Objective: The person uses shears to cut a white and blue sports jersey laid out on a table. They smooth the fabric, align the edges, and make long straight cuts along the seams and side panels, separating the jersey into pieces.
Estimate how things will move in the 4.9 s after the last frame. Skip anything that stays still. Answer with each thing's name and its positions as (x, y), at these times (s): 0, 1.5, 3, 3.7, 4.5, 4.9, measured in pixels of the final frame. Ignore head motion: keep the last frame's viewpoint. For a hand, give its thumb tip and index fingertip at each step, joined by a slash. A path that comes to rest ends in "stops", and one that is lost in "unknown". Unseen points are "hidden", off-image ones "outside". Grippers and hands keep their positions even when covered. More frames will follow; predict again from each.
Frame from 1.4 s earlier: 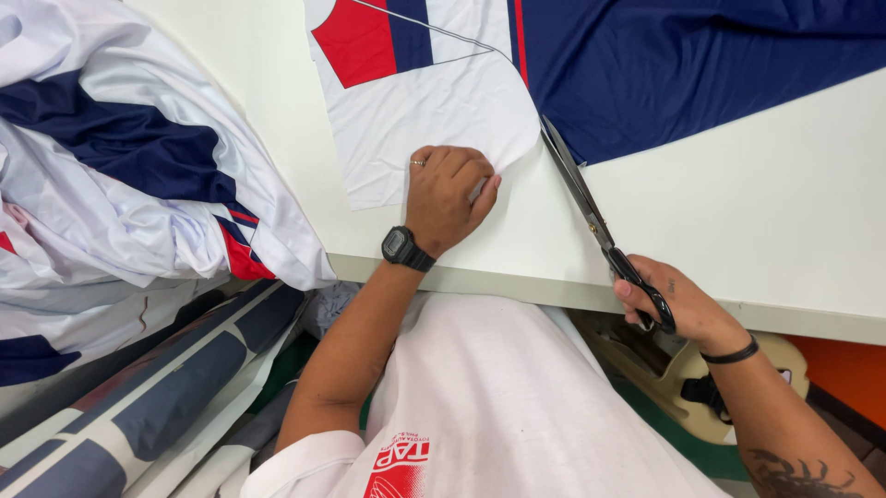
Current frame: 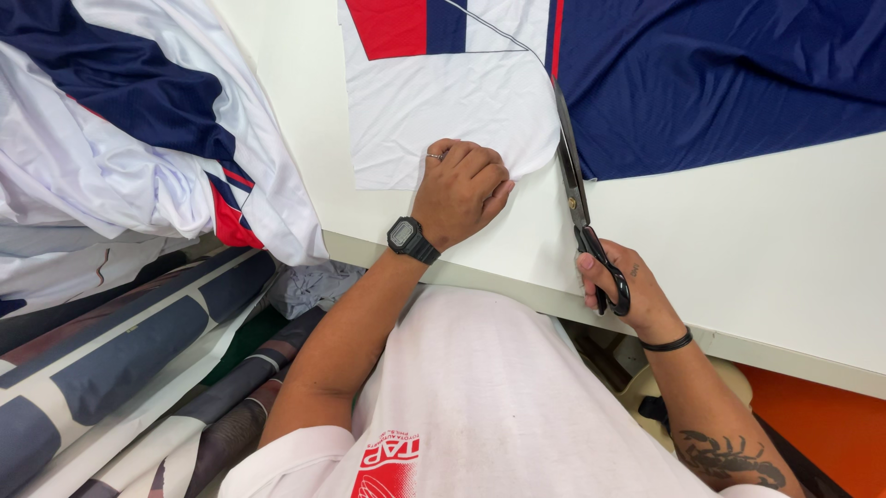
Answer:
black tailor's shears: (583, 225) (600, 188) (628, 158) (735, 151) (568, 233) (575, 189)
navy, white and red number 26 jersey: (678, 76) (678, 56) (680, 47) (751, 2) (731, 96) (721, 87)
white fabric offcut: (443, 111) (433, 101) (426, 105) (386, 59) (425, 2) (430, 20)
left hand: (508, 181)/(501, 183) (477, 155)/(470, 161) (460, 156)/(456, 162) outside (500, 132)/(484, 102) (502, 131)/(484, 106)
right hand: (575, 252)/(587, 277) (602, 222)/(615, 245) (651, 198)/(677, 211) (691, 190)/(751, 187) (575, 284)/(570, 292) (578, 236)/(583, 254)

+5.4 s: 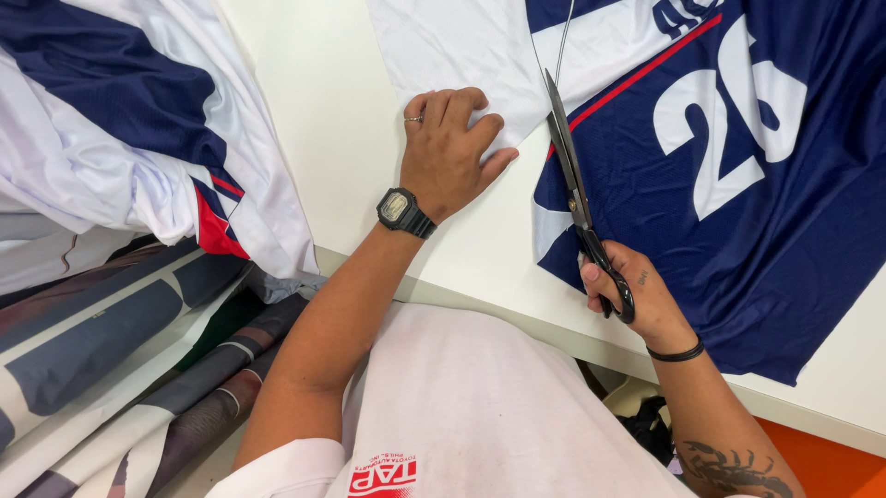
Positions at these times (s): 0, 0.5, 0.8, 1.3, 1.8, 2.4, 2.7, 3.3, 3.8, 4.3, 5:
black tailor's shears: (581, 217) (584, 212) (582, 203) (582, 206) (581, 207) (582, 203) (580, 206) (578, 181) (573, 162) (573, 144) (565, 115)
navy, white and red number 26 jersey: (727, 138) (714, 146) (711, 150) (717, 143) (720, 129) stops
left hand: (512, 154)/(495, 131) (513, 151)/(494, 130) (514, 151)/(494, 130) (520, 133)/(491, 94) (501, 94)/(449, 8) (506, 97)/(453, 7) (507, 100)/(451, 5) (508, 99)/(456, 2) (512, 102)/(459, 4) (516, 100)/(463, 5) (521, 98)/outside
right hand: (579, 266)/(588, 279) (587, 261)/(594, 276) (589, 256)/(593, 271) (585, 253)/(593, 271) (593, 257)/(588, 270) (600, 251)/(591, 266) (589, 252)/(589, 271) (590, 228)/(588, 250) (579, 211)/(585, 237) (582, 196)/(585, 226) (563, 163)/(581, 200)

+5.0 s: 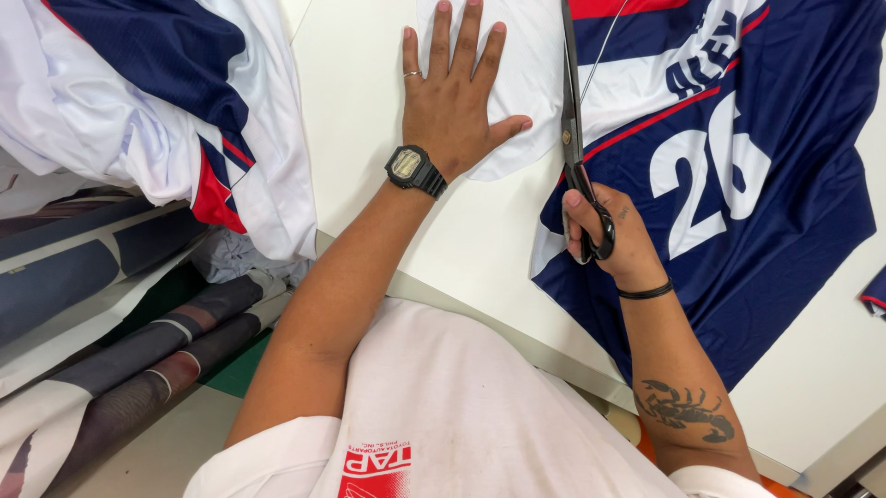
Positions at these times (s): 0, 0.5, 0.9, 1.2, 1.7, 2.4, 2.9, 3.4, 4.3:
black tailor's shears: (573, 145) (577, 103) (578, 101) (581, 90) (577, 68) (566, 302) (698, 311) (644, 294) (525, 255)
navy, white and red number 26 jersey: (713, 180) (713, 180) (713, 180) (713, 180) (713, 180) (734, 251) (672, 253) (877, 75) (766, 110)
white fabric offcut: (505, 80) (505, 80) (505, 80) (505, 80) (494, 52) hidden hidden hidden hidden
left hand: (532, 121)/(503, 19) (533, 122)/(503, 19) (535, 121)/(505, 19) (534, 122)/(502, 20) (515, 116)/(492, 40) (505, 141)/(529, 98) (456, 219)/(430, 177) outside (466, 190)/(476, 136)
right hand: (567, 188)/(573, 224) (585, 143)/(571, 182) (574, 141)/(580, 179) (594, 128)/(581, 166) (576, 119)/(586, 160) (554, 342)/(595, 318) (659, 339)/(708, 344) unknown

